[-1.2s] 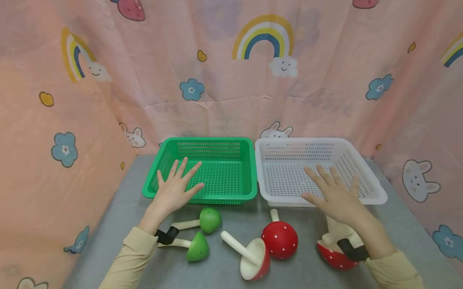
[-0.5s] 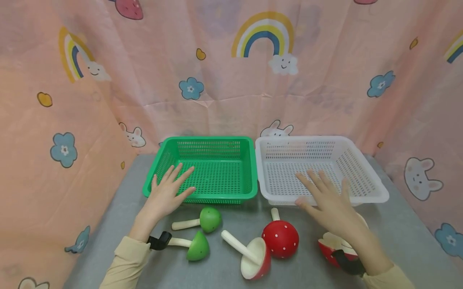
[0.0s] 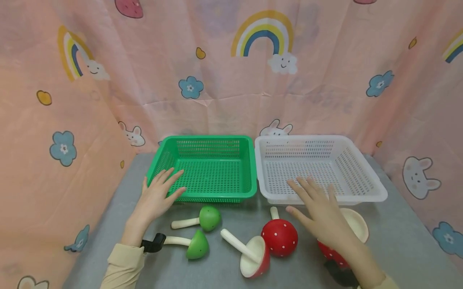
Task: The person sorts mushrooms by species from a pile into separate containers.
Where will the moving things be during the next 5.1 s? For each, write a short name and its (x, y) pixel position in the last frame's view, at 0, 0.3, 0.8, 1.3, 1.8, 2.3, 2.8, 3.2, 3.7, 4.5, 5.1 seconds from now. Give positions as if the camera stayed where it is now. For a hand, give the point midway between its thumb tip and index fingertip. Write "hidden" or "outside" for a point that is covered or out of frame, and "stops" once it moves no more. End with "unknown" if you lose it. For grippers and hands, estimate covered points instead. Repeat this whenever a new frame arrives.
red spotted toy mushroom: (251, 255) (251, 255) (251, 255) (251, 255) (251, 255) (248, 255) (249, 254) (249, 254) (247, 247) (245, 219) (240, 196)
left hand: (192, 180) (188, 183) (182, 188) (180, 191) (177, 193) stops
right hand: (293, 196) (285, 201) (272, 218) (262, 246) (262, 266) (265, 270) (264, 273) (262, 271) (260, 263) (261, 227) (254, 199)

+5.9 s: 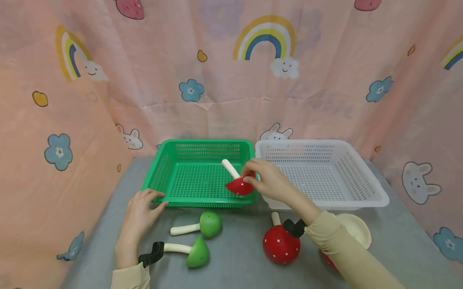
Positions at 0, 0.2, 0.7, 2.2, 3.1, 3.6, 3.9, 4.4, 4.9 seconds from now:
red spotted toy mushroom: (238, 182) (238, 182) (235, 187) (231, 190) stops
right hand: (249, 180) (247, 178) (242, 181) (246, 186) (271, 211) (279, 226) (280, 237) (281, 241) (284, 241)

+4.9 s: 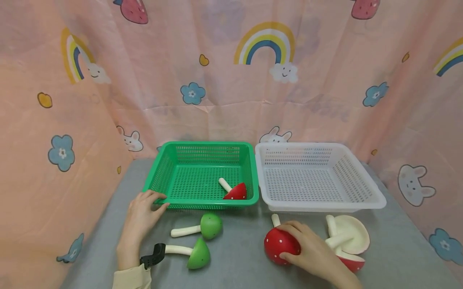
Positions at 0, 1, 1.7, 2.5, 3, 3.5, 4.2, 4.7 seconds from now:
red spotted toy mushroom: (281, 244) (284, 239) (275, 238) (262, 195) (237, 179) (221, 177) (209, 187) (210, 188)
right hand: (284, 242) (286, 240) (278, 237) (267, 194) (242, 175) (224, 172) (210, 184) (209, 183)

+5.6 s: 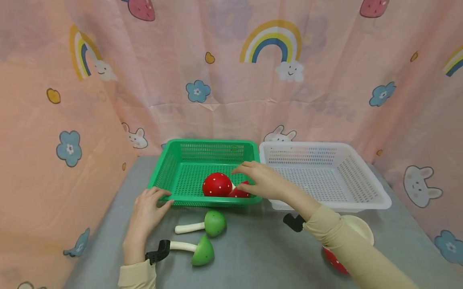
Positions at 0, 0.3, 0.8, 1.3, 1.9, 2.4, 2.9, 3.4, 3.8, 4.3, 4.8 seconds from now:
red spotted toy mushroom: (359, 230) (359, 230) (359, 230) (359, 230) (359, 230) (350, 230) (351, 231) (355, 233) (360, 234) (355, 236) (330, 225)
right hand: (242, 182) (256, 186) (286, 194) (316, 211) (339, 228) (342, 238) (344, 238) (349, 236) (356, 234) (349, 231) (329, 215)

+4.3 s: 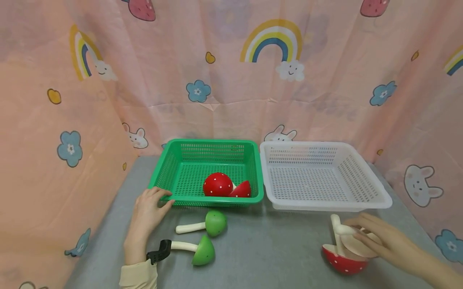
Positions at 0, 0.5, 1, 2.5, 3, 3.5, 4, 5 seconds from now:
red spotted toy mushroom: (357, 238) (335, 226) (303, 202) (245, 164) (241, 168) (239, 171) stops
right hand: (350, 231) (330, 215) (300, 194) (242, 155) (233, 160) (235, 164) (240, 163) (261, 171)

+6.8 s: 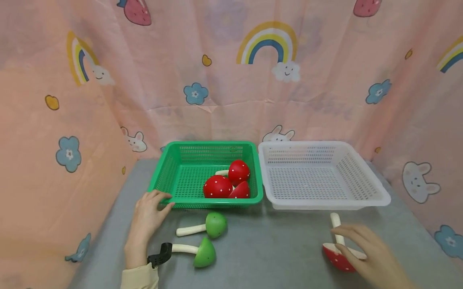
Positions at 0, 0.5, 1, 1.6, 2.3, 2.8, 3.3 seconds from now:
red spotted toy mushroom: (341, 254) (341, 253) (340, 253) (341, 254) (330, 248) (319, 246) (299, 221)
right hand: (336, 241) (343, 257) (345, 258) (346, 258) (340, 256) (333, 256) (313, 226)

